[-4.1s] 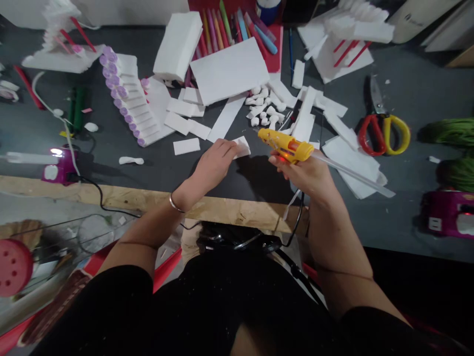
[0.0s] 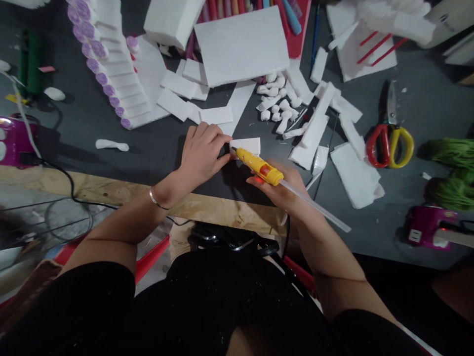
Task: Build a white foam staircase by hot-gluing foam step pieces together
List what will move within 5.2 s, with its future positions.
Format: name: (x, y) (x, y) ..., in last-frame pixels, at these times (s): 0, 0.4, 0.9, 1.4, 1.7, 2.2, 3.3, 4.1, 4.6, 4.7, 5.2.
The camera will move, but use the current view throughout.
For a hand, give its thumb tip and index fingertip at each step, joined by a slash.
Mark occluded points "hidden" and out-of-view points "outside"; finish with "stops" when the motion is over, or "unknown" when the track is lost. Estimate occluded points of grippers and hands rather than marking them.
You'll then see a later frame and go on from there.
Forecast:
yellow hot glue gun: (259, 166) (259, 167) (260, 166) (264, 166) (266, 165) (272, 163) (286, 159) (258, 169) (262, 167) (260, 167) (264, 166)
right hand: (246, 180)/(258, 180) (247, 179)/(257, 179) (247, 180)/(259, 179) (250, 180)/(265, 180) (253, 178)/(264, 178) (257, 177)/(272, 178) (267, 173)/(280, 173) (246, 182)/(263, 183) (249, 180)/(266, 182) (249, 180)/(265, 182) (253, 178)/(270, 180)

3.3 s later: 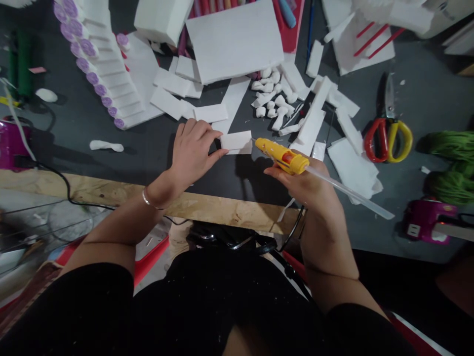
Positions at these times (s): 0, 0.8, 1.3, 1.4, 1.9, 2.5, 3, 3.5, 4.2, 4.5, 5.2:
yellow hot glue gun: (282, 156) (253, 167) (257, 165) (256, 165) (260, 164) (268, 161) (256, 166) (265, 162) (303, 142) (333, 130) (317, 132)
white rectangular foam strip: (211, 113) (211, 113) (211, 113) (211, 113) (211, 113) (211, 113) (211, 113) (211, 113) (210, 115) (211, 110) (234, 127)
left hand: (226, 151)/(218, 138) (224, 151)/(223, 140) (225, 150)/(223, 140) (224, 150)/(223, 140) (230, 152)/(220, 139) (229, 152)/(220, 139) (228, 152)/(222, 141) (230, 152)/(220, 140) (211, 127)/(205, 110) (209, 122)/(203, 109) (230, 138)/(226, 123)
right hand: (263, 171)/(277, 171) (242, 180)/(259, 181) (246, 178)/(262, 180) (245, 179)/(261, 180) (249, 176)/(266, 178) (254, 174)/(272, 176) (246, 178)/(261, 180) (253, 176)/(270, 177) (271, 156)/(275, 155) (297, 138)/(290, 135) (283, 139)/(284, 133)

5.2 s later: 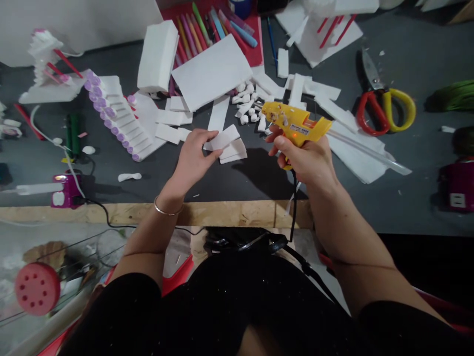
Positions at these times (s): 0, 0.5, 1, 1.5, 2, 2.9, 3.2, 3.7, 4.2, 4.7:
yellow hot glue gun: (295, 125) (294, 125) (293, 125) (292, 125) (293, 125) (295, 125) (295, 127) (290, 130) (285, 130) (282, 130)
left hand: (223, 148)/(218, 137) (228, 152)/(225, 139) (229, 151)/(228, 138) (230, 151)/(229, 138) (231, 151)/(230, 138) (231, 152)/(228, 137) (231, 155)/(227, 139) (228, 155)/(225, 143) (222, 153)/(214, 144) (222, 158)/(217, 146)
right hand: (265, 138)/(268, 132) (264, 135)/(267, 134) (265, 137)/(267, 136) (265, 138)/(267, 135) (266, 136)/(265, 136) (266, 140)/(268, 135) (268, 143)/(269, 136) (265, 145)/(265, 138) (260, 143)/(262, 139) (257, 143)/(261, 139)

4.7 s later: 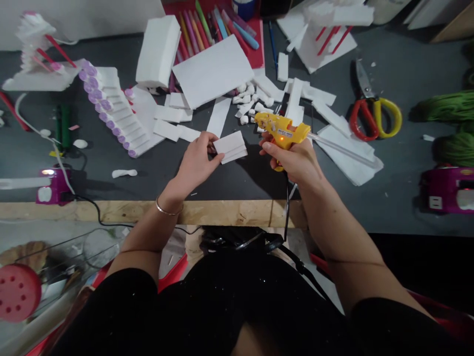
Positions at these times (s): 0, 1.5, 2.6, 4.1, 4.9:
small white foam step assembly: (231, 148) (248, 147) (249, 144) stops
white rectangular foam strip: (228, 141) (245, 140) (246, 137) (243, 133) (243, 133)
left hand: (221, 157)/(217, 145) (249, 140)/(230, 147) (246, 140)/(233, 143) (255, 157)/(246, 145) (254, 155)/(245, 144)

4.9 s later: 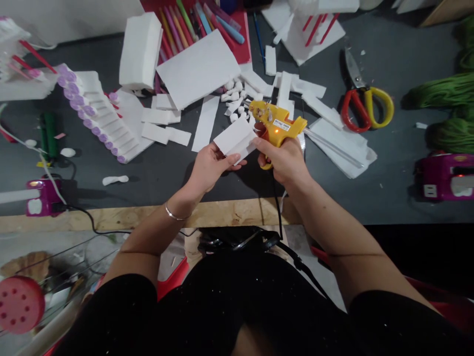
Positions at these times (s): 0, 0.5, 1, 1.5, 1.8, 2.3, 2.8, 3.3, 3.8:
yellow hot glue gun: (276, 122) (277, 121) (289, 114) (297, 110) (295, 111) (291, 114) (290, 119) (288, 119) (282, 121)
small white foam step assembly: (237, 141) (237, 143) (233, 142) (234, 148) (235, 147) (236, 148) (232, 150) stops
white rectangular foam strip: (231, 133) (231, 135) (228, 135) (230, 141) (231, 140) (232, 141) (228, 144) stops
white rectangular foam strip: (156, 133) (156, 133) (156, 133) (156, 133) (156, 133) (156, 133) (156, 137) (157, 133) (177, 133)
left hand: (245, 154)/(236, 144) (246, 156)/(238, 148) (238, 157)/(231, 145) (225, 160)/(217, 156) (227, 150)/(227, 139) (233, 159)/(232, 144) (160, 136)/(167, 136) (155, 144)/(162, 128) (184, 140)/(177, 126)
right hand: (248, 137)/(252, 133) (249, 134)/(253, 133) (259, 127)/(262, 131) (266, 125)/(270, 132) (265, 125)/(268, 127) (262, 128)/(267, 131) (261, 131)/(268, 134) (259, 133)/(266, 133) (259, 134)/(263, 134)

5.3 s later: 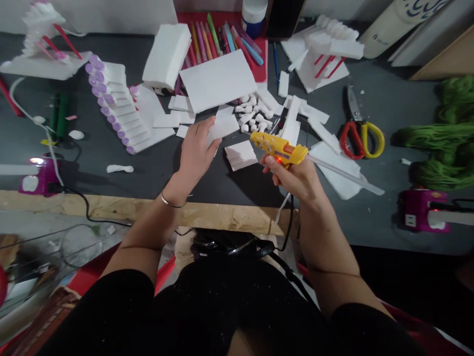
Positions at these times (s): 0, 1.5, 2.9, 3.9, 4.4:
yellow hot glue gun: (279, 149) (261, 163) stops
left hand: (222, 139)/(218, 121) (233, 158)/(229, 144) stops
right hand: (260, 157)/(263, 165) (248, 175)/(252, 175) (245, 176)/(251, 176) (246, 178)/(254, 176) (246, 177)/(256, 174)

